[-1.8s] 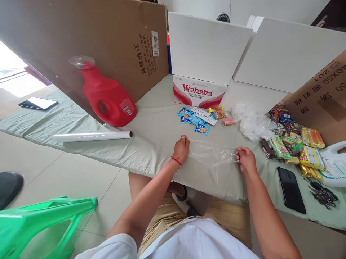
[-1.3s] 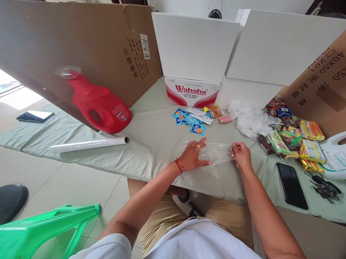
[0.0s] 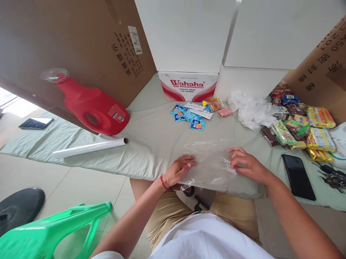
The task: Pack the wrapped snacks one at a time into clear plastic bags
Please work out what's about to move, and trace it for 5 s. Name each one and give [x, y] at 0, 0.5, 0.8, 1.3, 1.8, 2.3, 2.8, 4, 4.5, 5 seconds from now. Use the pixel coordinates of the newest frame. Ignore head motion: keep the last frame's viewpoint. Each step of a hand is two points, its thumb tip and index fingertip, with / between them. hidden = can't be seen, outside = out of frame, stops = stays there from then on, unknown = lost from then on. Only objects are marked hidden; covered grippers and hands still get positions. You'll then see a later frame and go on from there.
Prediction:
clear plastic film sheet: [208, 164] [211, 164] [212, 159] [208, 164] [199, 163] [201, 164] [202, 162] [198, 159] stops
long white snack packets: [196, 107] [196, 107] [196, 107] [196, 107] [196, 107] [196, 107] [196, 107] [196, 107] [194, 101] [200, 101]
long white snack packet: [202, 113] [202, 113] [202, 113] [202, 113] [202, 113] [202, 113] [202, 113] [200, 112] [192, 105] [195, 105]
left hand: [192, 166]/[187, 178] [191, 176]/[195, 171] [192, 162]/[196, 160] [189, 160]/[189, 149] [178, 173]/[176, 164] [191, 166]/[192, 165] [195, 151]/[193, 142] [187, 145]/[184, 136] stops
right hand: [232, 166]/[232, 171] [255, 167]/[248, 171] [203, 180]/[196, 168] [250, 176]/[250, 165] [235, 158]/[232, 157] [232, 168]/[232, 168] [235, 143]/[234, 144] [202, 120]/[207, 115] [200, 109]/[202, 103] [202, 112]/[204, 104]

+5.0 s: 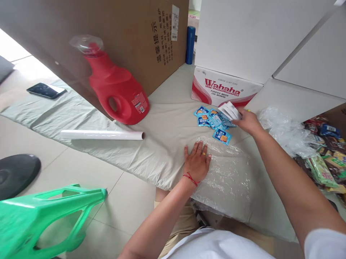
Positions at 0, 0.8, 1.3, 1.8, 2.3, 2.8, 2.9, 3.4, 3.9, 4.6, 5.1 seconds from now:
clear plastic film sheet: [223, 176] [221, 182] [224, 183] [220, 184] [219, 180] [214, 166] [214, 163] [218, 166] [221, 163] [220, 162] [217, 162]
long white snack packets: [231, 110] [216, 167] [222, 172] [214, 169] [218, 169] stops
long white snack packet: [227, 114] [221, 167] [263, 163] [269, 169] stops
left hand: [210, 156]/[208, 146] [204, 152]/[205, 144] [207, 153]/[207, 146] [207, 152]/[207, 145] [207, 152]/[206, 145] [202, 149]/[204, 147] [193, 148]/[194, 143] [216, 186]/[220, 173] [202, 157]/[199, 146] [202, 154]/[193, 136] [200, 153]/[200, 152]
right hand: [232, 123]/[234, 114] [225, 177]/[221, 163] [258, 167]/[261, 157] [221, 177]/[218, 165] [222, 207]/[218, 199] [224, 158]/[223, 162] [222, 158]/[223, 162] [221, 159]/[223, 163] [235, 163]/[235, 165] [212, 144]/[209, 145] [216, 149]/[211, 148]

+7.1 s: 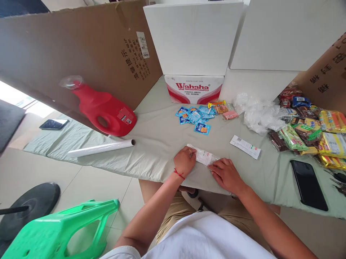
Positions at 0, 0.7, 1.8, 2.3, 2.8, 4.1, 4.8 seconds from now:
clear plastic film sheet: [204, 156] [209, 157] [209, 168] [262, 141] [318, 113] [316, 122] [316, 122]
long white snack packets: [203, 156] [208, 156] [209, 168] [260, 143] [319, 113] [316, 122] [316, 122]
long white snack packet: [245, 147] [245, 147] [245, 147] [245, 147] [245, 147] [214, 147] [214, 148]
left hand: [193, 153]/[197, 151] [204, 157]/[205, 153] [209, 158]/[205, 157] [160, 160]/[159, 158] [161, 161]/[161, 160] [193, 131]/[192, 124] [182, 122]/[181, 125]
right hand: [213, 172]/[207, 169] [214, 161]/[214, 163] [212, 170]/[208, 167] unknown

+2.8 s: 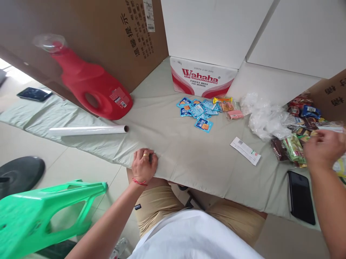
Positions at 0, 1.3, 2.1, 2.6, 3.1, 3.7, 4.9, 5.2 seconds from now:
clear plastic film sheet: [331, 129] [329, 139] stops
long white snack packets: [331, 129] [329, 139] stops
long white snack packet: [245, 150] [212, 148] [213, 149] [206, 155] stops
small blue snack sachet: [185, 112] [183, 116] [183, 117] [183, 116] [182, 118] [177, 121] stops
clear plastic film sheet: hidden hidden hidden [267, 126] [248, 130] [222, 136] [214, 134] [218, 134]
left hand: [154, 154]/[154, 154] [193, 126]/[193, 119] [183, 116]/[180, 118] [184, 118]/[180, 114] [181, 117]/[178, 114] [218, 135]/[215, 135] [217, 145]/[210, 143] [211, 134]/[208, 134]
right hand: [301, 137]/[293, 131] [216, 154]/[214, 146] [213, 157]/[211, 150] [264, 129]/[267, 129] unknown

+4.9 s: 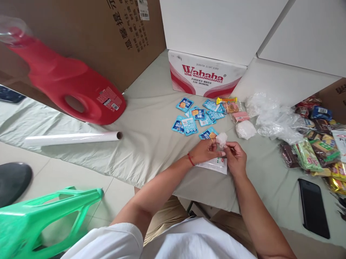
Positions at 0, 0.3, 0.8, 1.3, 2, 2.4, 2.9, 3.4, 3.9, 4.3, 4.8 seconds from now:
clear plastic film sheet: [221, 141] [226, 141] [223, 150] [220, 151] [223, 149] [225, 141] [220, 150] [236, 151] [230, 152] [221, 148] [218, 143]
left hand: [226, 154]/[217, 151] [219, 142]/[214, 141] [218, 138]/[213, 140] [221, 141]/[212, 144] [225, 148]/[220, 150] [213, 130]/[207, 135] [219, 139]/[217, 141] [209, 129]/[209, 131] [212, 133]/[216, 132] [206, 129]/[217, 134] [209, 134]/[207, 133]
right hand: [224, 146]/[223, 146] [234, 147]/[233, 147] [252, 141]/[236, 141] [233, 143]/[231, 146] [230, 147]/[229, 147] [242, 142]/[241, 144] [229, 142]/[228, 142] [267, 163]/[267, 161] unknown

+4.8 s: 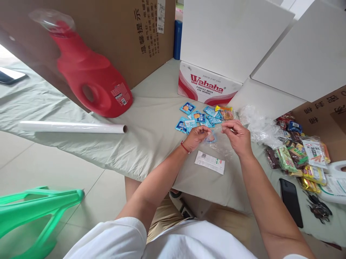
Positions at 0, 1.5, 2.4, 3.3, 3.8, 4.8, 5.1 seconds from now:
clear plastic film sheet: [219, 141] [248, 154] [235, 178] [225, 164] [216, 178] [246, 191] [214, 191]
left hand: [212, 132]/[209, 132] [221, 141]/[219, 148] [228, 147]/[223, 154] [208, 141]/[205, 144] [187, 155]/[184, 157] [228, 173]/[226, 172] [200, 157]/[201, 163]
right hand: [223, 127]/[221, 126] [247, 137]/[245, 136] unknown

